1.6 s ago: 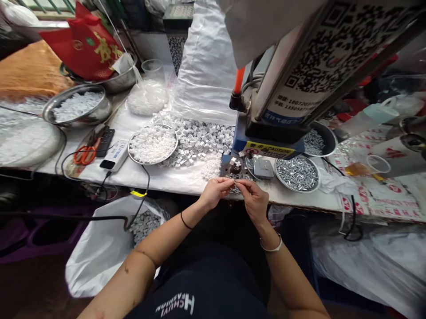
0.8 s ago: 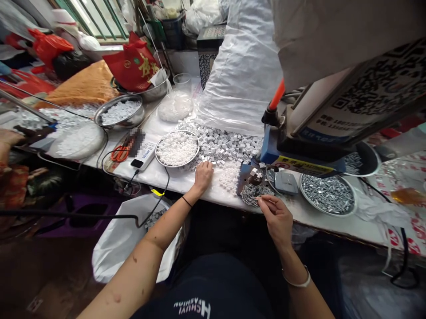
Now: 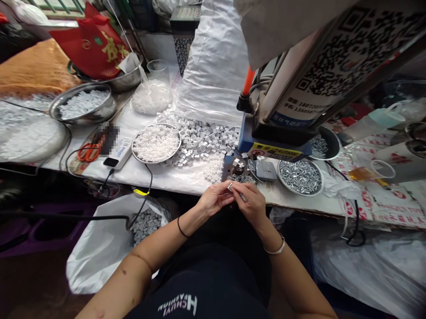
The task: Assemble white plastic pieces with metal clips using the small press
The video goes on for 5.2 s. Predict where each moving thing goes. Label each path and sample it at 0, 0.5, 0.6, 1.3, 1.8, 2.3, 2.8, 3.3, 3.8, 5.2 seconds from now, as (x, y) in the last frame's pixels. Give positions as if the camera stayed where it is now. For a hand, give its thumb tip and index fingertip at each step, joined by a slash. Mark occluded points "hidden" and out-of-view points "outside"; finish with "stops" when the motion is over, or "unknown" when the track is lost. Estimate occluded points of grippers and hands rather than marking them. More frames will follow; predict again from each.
white plastic piece: (230, 187) (242, 165) (242, 163) (239, 162) (242, 162) (243, 159) (245, 162) (248, 168) hidden hidden
small metal clip: hidden hidden hidden hidden hidden hidden hidden hidden (293, 178) (239, 183)
left hand: (230, 182)/(231, 184) (233, 167)/(235, 164) (236, 162)/(240, 157) (243, 166)/(245, 159) (247, 169)/(245, 165) (243, 155)/(241, 156) (242, 160)/(244, 158) (245, 167)/(246, 164) (237, 182)/(237, 184) (240, 181)/(240, 187)
right hand: (235, 190)/(229, 184) (247, 171)/(245, 169) (249, 164)/(247, 162) (244, 167)/(238, 165) (267, 185)/(261, 173) (245, 162)/(244, 161) (247, 160)/(250, 160) (256, 169)/(253, 166) (294, 178)/(293, 180) (240, 185)/(236, 183)

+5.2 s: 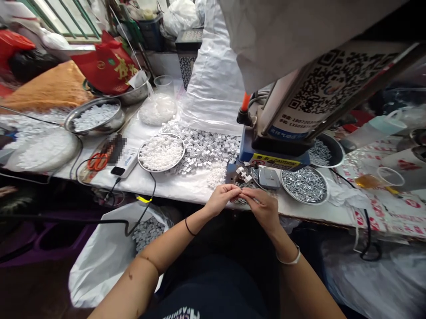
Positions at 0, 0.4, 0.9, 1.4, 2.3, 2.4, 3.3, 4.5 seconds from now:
white plastic piece: hidden hidden (224, 179) (234, 188) (239, 188) (247, 178) (244, 172) (247, 178)
left hand: (242, 190)/(242, 196) (210, 162)/(210, 164) (222, 178)/(225, 176) (232, 189)/(234, 189) (237, 186)/(241, 187) (237, 178)/(239, 177) (246, 178)/(247, 168) (248, 183)/(249, 177)
right hand: (242, 194)/(239, 192) (240, 195)/(239, 191) (243, 191)/(244, 189) (239, 194)/(233, 188) (242, 193)/(239, 189) (250, 182)/(248, 179) (247, 174)/(243, 174) (284, 183)/(279, 175)

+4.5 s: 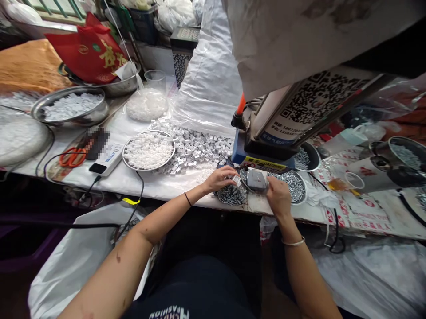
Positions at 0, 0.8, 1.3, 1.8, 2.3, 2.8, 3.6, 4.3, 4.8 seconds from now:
white plastic piece: hidden hidden hidden hidden hidden (197, 156) (210, 182) (225, 214) (226, 212)
small metal clip: hidden hidden (275, 182) (234, 190) (228, 191) (232, 194) (239, 217) (237, 211) hidden
left hand: (237, 184)/(238, 178) (229, 179)/(229, 180) (231, 191)/(232, 193) (233, 192)/(232, 194) (232, 189)/(234, 194) (195, 164)/(195, 163) (222, 251)/(229, 244) (227, 211)/(227, 213) (225, 209)/(228, 209)
right hand: (270, 185)/(265, 177) (278, 184)/(277, 184) (275, 185)/(273, 182) (237, 192)/(236, 190) (231, 192)/(227, 189) (234, 198)/(234, 193) (244, 217)/(246, 216) (240, 214)/(241, 210) (230, 220)/(225, 212)

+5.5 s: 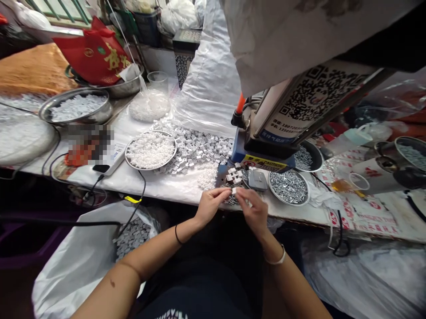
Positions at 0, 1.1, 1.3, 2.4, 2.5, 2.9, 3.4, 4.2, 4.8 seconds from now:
white plastic piece: (234, 191) (237, 173) (237, 172) (236, 174) (235, 174) (241, 171) hidden hidden hidden
small metal clip: hidden hidden hidden hidden hidden hidden hidden (255, 193) (243, 199)
left hand: (230, 191)/(232, 188) (238, 177)/(239, 169) (238, 177)/(239, 171) (239, 163)/(238, 167) (239, 166)/(237, 171) (243, 174)/(241, 177) (228, 193)/(227, 190) (227, 190)/(229, 191) (226, 190)/(227, 191)
right hand: (238, 195)/(235, 190) (247, 178)/(239, 170) (259, 195)/(253, 181) unknown

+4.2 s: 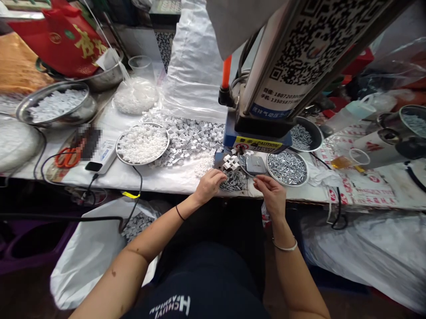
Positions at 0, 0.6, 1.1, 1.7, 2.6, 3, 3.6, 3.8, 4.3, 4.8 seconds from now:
white plastic piece: hidden hidden hidden hidden (223, 183) (223, 184) (231, 158) stops
small metal clip: (253, 178) (241, 185) (229, 179) (231, 178) (227, 178) hidden hidden hidden hidden hidden
left hand: (224, 178)/(227, 179) (224, 177)/(225, 178) (228, 180)/(229, 183) (212, 159)/(214, 162) (224, 184)/(227, 177) (224, 185)/(226, 178) (232, 166)/(233, 153) stops
right hand: (257, 180)/(257, 176) (245, 187)/(245, 183) (232, 180)/(230, 179) (233, 182)/(230, 178) (229, 180)/(227, 178) (228, 190)/(221, 184) (236, 160)/(234, 159) (235, 159)/(231, 159) stops

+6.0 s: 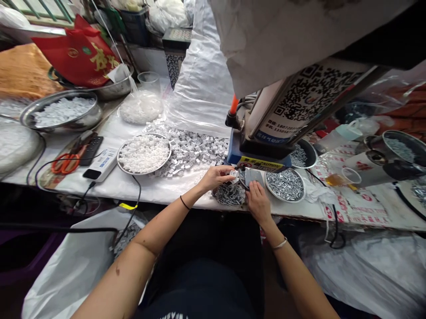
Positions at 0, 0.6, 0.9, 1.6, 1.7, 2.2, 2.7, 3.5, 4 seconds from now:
white plastic piece: hidden hidden hidden hidden hidden hidden hidden (200, 164) (226, 170)
small metal clip: hidden hidden hidden hidden hidden (270, 185) (227, 190) (230, 194) (233, 203)
left hand: (236, 177)/(237, 173) (239, 180)/(237, 173) (239, 196)/(239, 189) (209, 198)/(209, 193) (221, 194)/(219, 191) (221, 192)/(221, 194) (225, 191)/(225, 191) (204, 171)/(207, 169) (223, 172)/(227, 171)
right hand: (249, 190)/(250, 180) (255, 195)/(251, 183) (262, 189)/(259, 182) (279, 185)/(281, 188) (278, 186)/(280, 189) (269, 185)/(270, 185) (231, 193)/(228, 193) (231, 196)/(230, 194) (234, 208)/(234, 206)

